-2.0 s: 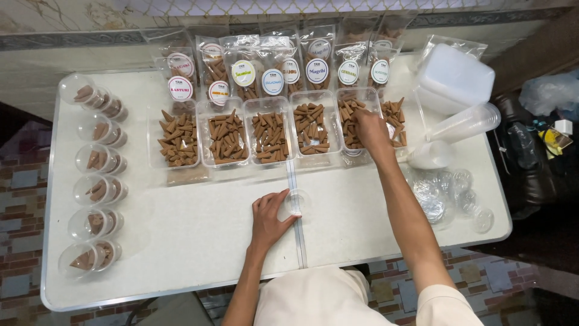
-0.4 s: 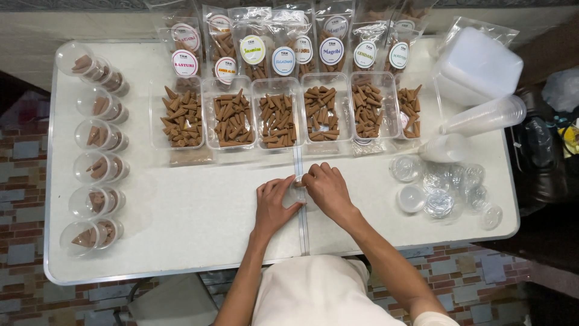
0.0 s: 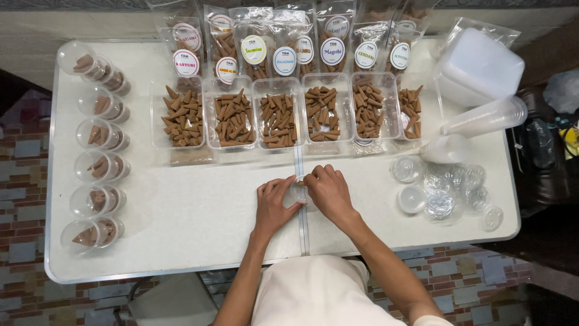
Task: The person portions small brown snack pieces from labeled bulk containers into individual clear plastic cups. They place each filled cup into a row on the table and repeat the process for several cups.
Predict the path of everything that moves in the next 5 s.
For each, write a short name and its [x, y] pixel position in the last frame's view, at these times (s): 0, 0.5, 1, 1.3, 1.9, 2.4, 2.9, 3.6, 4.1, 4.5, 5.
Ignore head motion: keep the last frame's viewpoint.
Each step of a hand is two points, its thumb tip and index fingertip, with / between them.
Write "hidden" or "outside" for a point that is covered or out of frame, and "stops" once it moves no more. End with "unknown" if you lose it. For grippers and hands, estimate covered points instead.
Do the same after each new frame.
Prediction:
brown cone piece: hidden hidden hidden hidden [348, 120] [299, 185] [297, 187] [301, 191] [301, 191] [301, 191] hidden
brown cone piece: hidden hidden hidden hidden hidden hidden hidden hidden hidden [376, 111] [301, 188]
right hand: [313, 185]/[309, 184] [306, 185]/[308, 184] [360, 130]/[363, 126] [375, 94]/[371, 84] [352, 123]/[356, 114] [309, 192]/[306, 189] [307, 194]/[305, 190] [371, 108]/[367, 101] [362, 105]/[362, 101] [379, 115]/[379, 109] [307, 190]/[303, 186]

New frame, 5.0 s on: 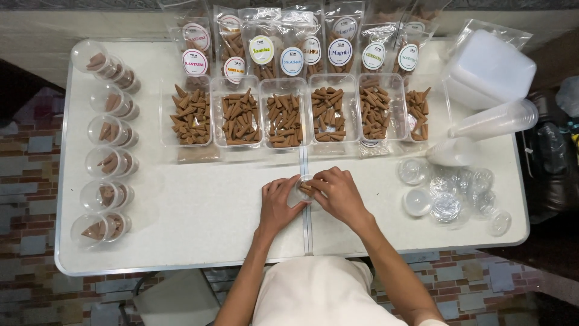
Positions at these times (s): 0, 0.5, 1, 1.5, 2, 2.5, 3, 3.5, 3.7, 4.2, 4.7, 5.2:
brown cone piece: hidden hidden hidden hidden hidden hidden hidden [370, 120] [331, 163] [306, 185] stops
right hand: [312, 189]/[308, 185] [303, 191]/[301, 189] [303, 191]/[300, 187] [303, 190]/[302, 189] [323, 176]/[322, 171] [375, 117]/[375, 111] [372, 116]/[372, 113] [371, 126]/[371, 118] [334, 166]/[334, 156] [311, 187]/[309, 183] [318, 189]/[314, 184] [319, 189]/[317, 185]

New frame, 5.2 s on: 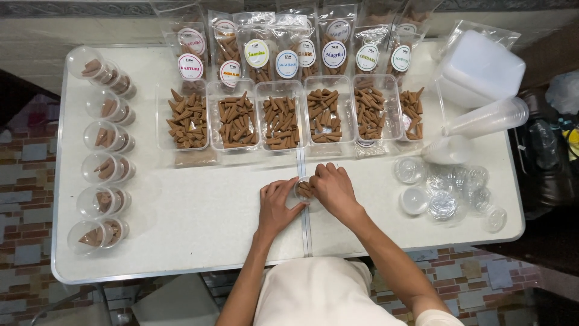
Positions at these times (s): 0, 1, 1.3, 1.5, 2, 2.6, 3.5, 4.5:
brown cone piece: hidden hidden hidden hidden [335, 160] [304, 187] stops
right hand: [317, 190]/[315, 186] [373, 127]/[369, 122] [371, 129]/[366, 124] [373, 126]/[368, 123] [342, 160]/[342, 155] [309, 184]/[307, 182] [319, 171]/[317, 167] [365, 128]/[362, 121]

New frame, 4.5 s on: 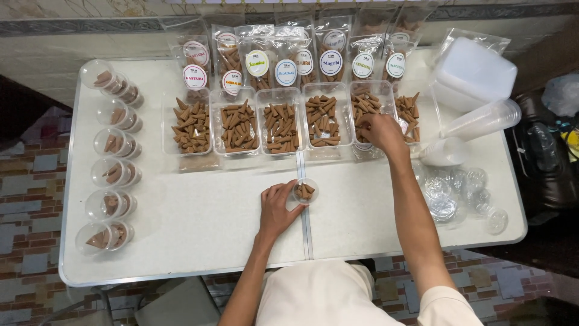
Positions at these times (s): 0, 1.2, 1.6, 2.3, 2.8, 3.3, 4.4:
brown cone piece: hidden hidden hidden hidden [361, 110] [360, 105] [299, 190]
right hand: [362, 133]/[359, 126] [312, 195]/[313, 190] [310, 198]/[309, 193] [319, 180]/[319, 176] [357, 116]/[357, 112] [361, 118]/[360, 109] [303, 198]/[303, 193]

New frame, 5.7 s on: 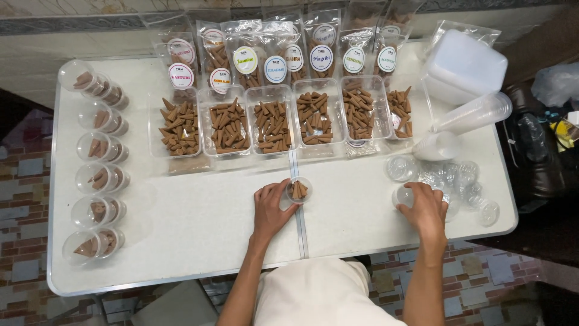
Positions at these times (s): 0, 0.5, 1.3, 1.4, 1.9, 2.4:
clear round plastic lid: [404, 197] [405, 197] [310, 194] [300, 191] [294, 190] [296, 189]
right hand: [401, 209]/[406, 187] [399, 205]/[403, 191] [307, 204]/[306, 184] [297, 203]/[295, 185] [292, 204]/[289, 185] [292, 203]/[289, 183]

